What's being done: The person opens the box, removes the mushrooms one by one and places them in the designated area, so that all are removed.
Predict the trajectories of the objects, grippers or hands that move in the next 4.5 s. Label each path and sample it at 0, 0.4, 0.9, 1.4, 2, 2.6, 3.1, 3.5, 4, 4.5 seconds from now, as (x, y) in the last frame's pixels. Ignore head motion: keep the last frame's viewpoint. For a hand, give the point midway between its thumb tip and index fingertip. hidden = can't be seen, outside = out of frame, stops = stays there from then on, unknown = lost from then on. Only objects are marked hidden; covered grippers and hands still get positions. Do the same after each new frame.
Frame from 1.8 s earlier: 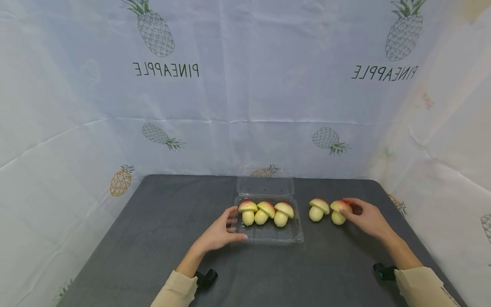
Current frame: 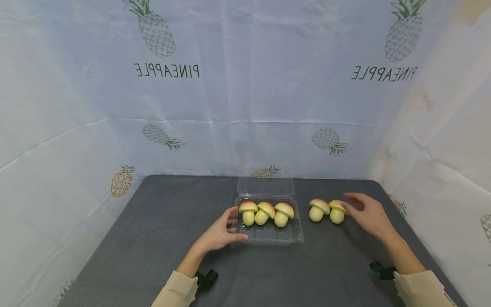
right hand: (346, 202) (337, 201) (323, 204) (305, 207) (291, 207) (283, 208) (281, 210) (282, 210) (285, 207) (289, 205)

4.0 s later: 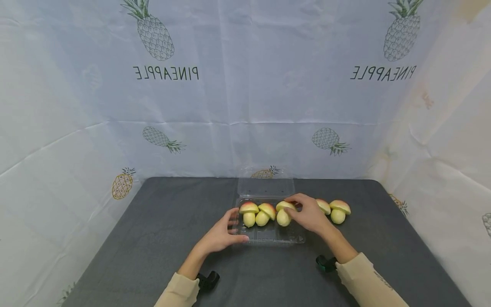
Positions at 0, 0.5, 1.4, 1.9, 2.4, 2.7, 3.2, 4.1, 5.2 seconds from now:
yellow mushroom with red-tinted cap: (285, 213) (289, 212) (308, 213) (322, 212) (340, 213) (349, 213) (357, 211) (358, 215) (359, 215)
right hand: (285, 207) (289, 206) (310, 207) (325, 208) (345, 208) (353, 208) (363, 206) (362, 210) (353, 204)

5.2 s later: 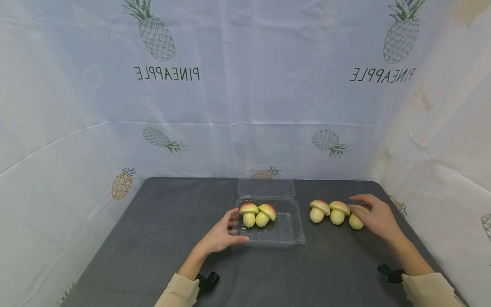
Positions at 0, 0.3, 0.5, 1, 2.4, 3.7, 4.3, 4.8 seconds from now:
right hand: (353, 205) (342, 203) (335, 204) (317, 206) (280, 210) (265, 210) (268, 209) (273, 207)

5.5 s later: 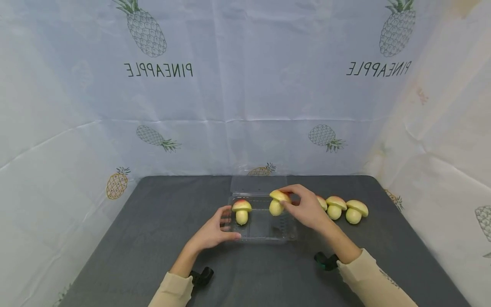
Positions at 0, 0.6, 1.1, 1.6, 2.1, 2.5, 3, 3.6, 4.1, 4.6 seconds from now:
yellow mushroom with red-tinted cap: (278, 202) (289, 198) (294, 194) (295, 194) (295, 198) (294, 199) (293, 203) (295, 205) stops
right hand: (280, 199) (291, 194) (297, 190) (299, 190) (298, 193) (296, 195) (294, 199) (295, 201) (298, 198) (297, 196)

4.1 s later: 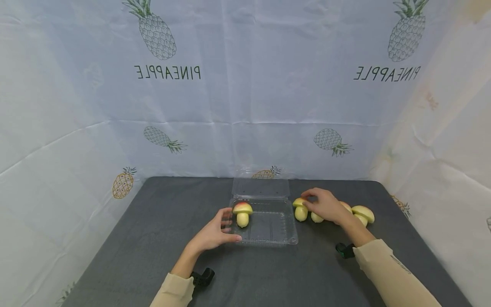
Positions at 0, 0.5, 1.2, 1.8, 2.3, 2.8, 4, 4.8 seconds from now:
right hand: (303, 201) (302, 199) (292, 201) (273, 208) (262, 209) (253, 206) (241, 208) (242, 209)

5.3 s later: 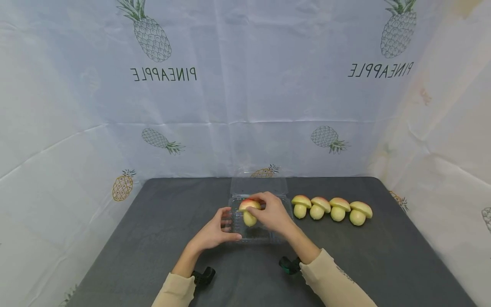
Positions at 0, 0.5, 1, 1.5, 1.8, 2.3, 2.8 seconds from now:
yellow mushroom with red-tinted cap: (250, 212) (261, 211) (272, 210) (286, 210) (294, 211) (305, 216) (310, 222)
right hand: (247, 206) (259, 204) (271, 204) (287, 204) (295, 205) (307, 210) (312, 216)

